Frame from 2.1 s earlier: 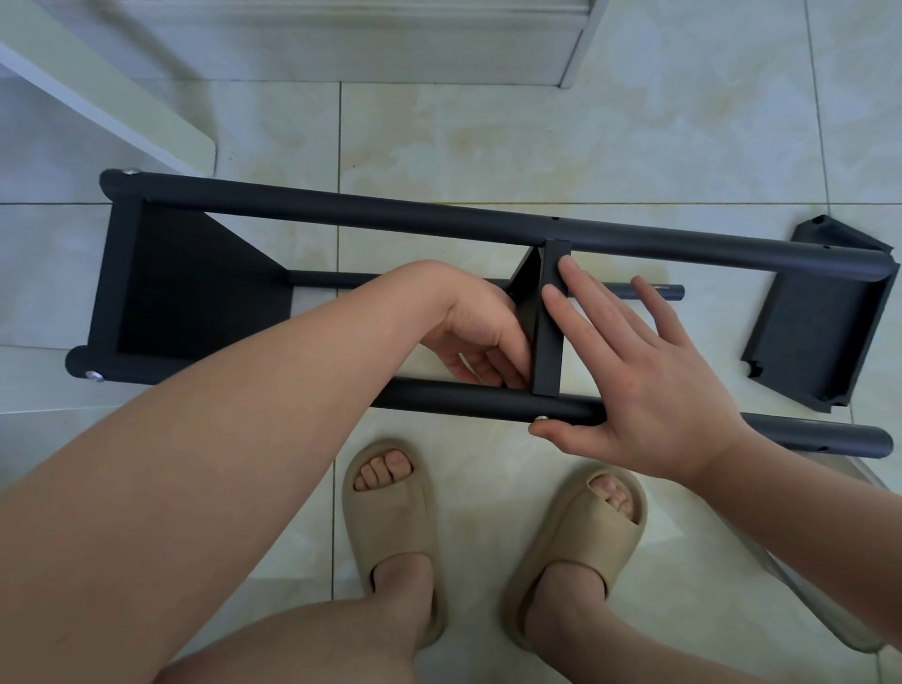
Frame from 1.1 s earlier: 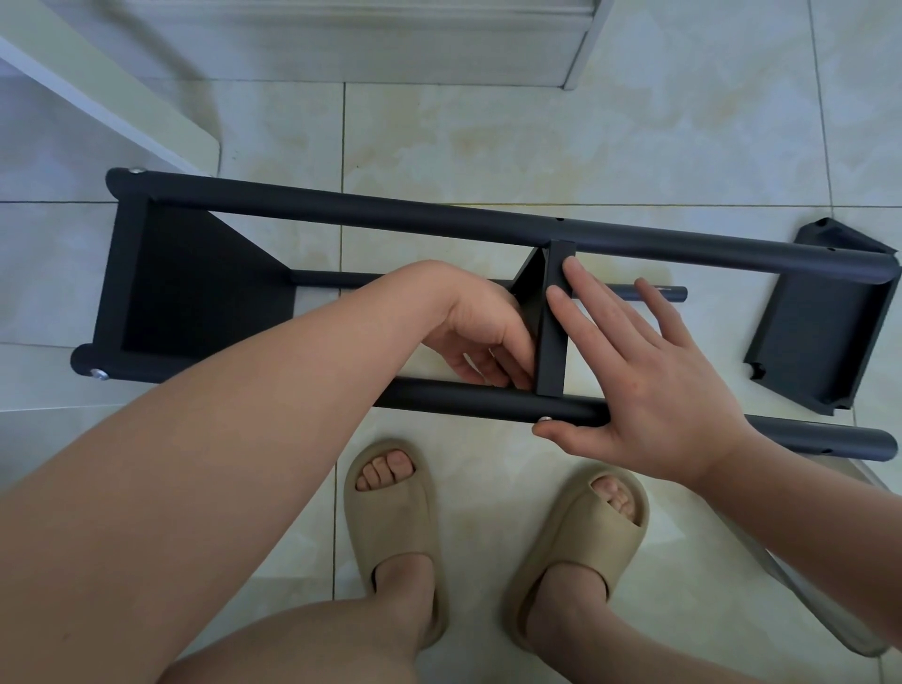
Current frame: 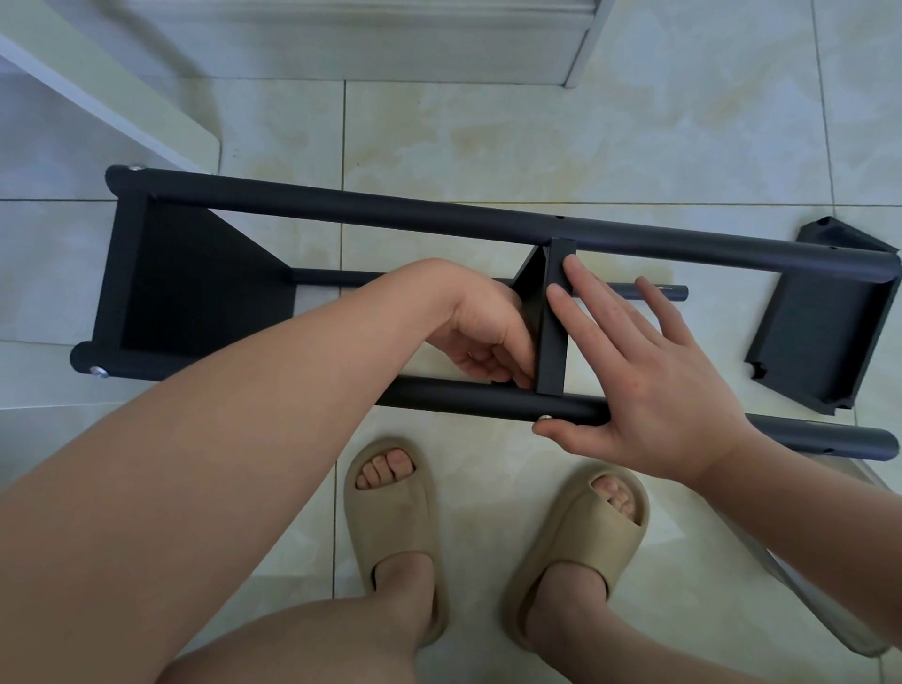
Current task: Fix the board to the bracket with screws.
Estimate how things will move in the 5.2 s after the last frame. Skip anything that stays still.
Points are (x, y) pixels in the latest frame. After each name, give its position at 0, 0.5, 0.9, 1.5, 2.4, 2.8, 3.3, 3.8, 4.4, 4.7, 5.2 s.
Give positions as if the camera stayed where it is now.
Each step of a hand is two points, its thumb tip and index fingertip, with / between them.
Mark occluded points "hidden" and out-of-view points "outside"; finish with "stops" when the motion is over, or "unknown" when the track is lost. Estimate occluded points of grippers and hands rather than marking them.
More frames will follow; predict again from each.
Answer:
black metal shelf rack: (550, 319) (548, 314) (536, 317) (530, 314) (507, 239) (495, 253) (494, 233) (495, 231) (493, 227) (493, 227) (495, 238)
left hand: (529, 383)/(534, 381) (528, 383)/(545, 379) (515, 334)/(499, 362) (462, 389)/(479, 373) (465, 92)/(480, 74) (447, 108)/(454, 88) (501, 257)/(481, 259) (511, 293)/(502, 306) (512, 294)/(493, 314) (509, 292)/(494, 318) (661, 350)/(635, 300)
right hand: (533, 411)/(563, 287) (534, 411)/(563, 287) (536, 423)/(553, 288) (648, 409)/(611, 367) (584, 123)/(583, 76) (534, 136)/(547, 90) (549, 293)/(546, 256) (549, 363)/(543, 346) (575, 327)/(565, 314) (572, 328)/(564, 314) (726, 420)/(734, 350)

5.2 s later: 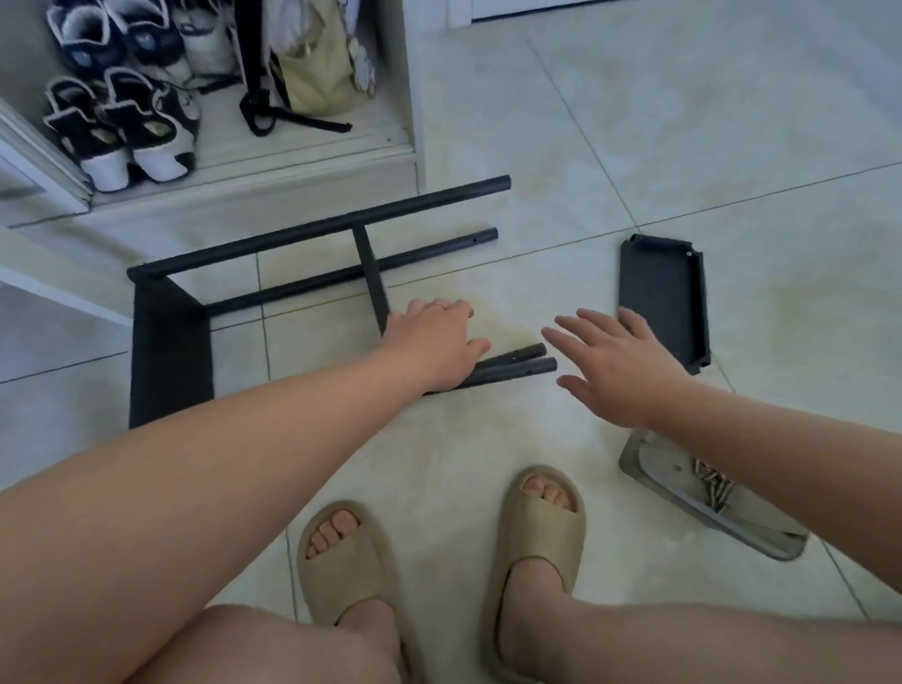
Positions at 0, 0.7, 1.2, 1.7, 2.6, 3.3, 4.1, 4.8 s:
black metal shelf rack: (374, 303) (403, 304) (403, 304) (403, 304) (380, 306) (383, 316) stops
silver screw: hidden hidden hidden (702, 457) (420, 380) (406, 402) (393, 392) (393, 389)
left hand: (486, 335)/(467, 310) (671, 436)/(647, 415) (660, 434)/(649, 449) (659, 433)/(641, 448) (370, 377)/(362, 363) (380, 390)/(382, 390) (375, 383)/(378, 381) (376, 384)/(381, 382)
right hand: (557, 375)/(546, 324) (736, 481)/(721, 474) (717, 465)/(714, 460) (713, 467)/(714, 466) (432, 375)/(424, 377) (419, 413)/(414, 406) (403, 410)/(402, 408) (401, 398)/(396, 399)

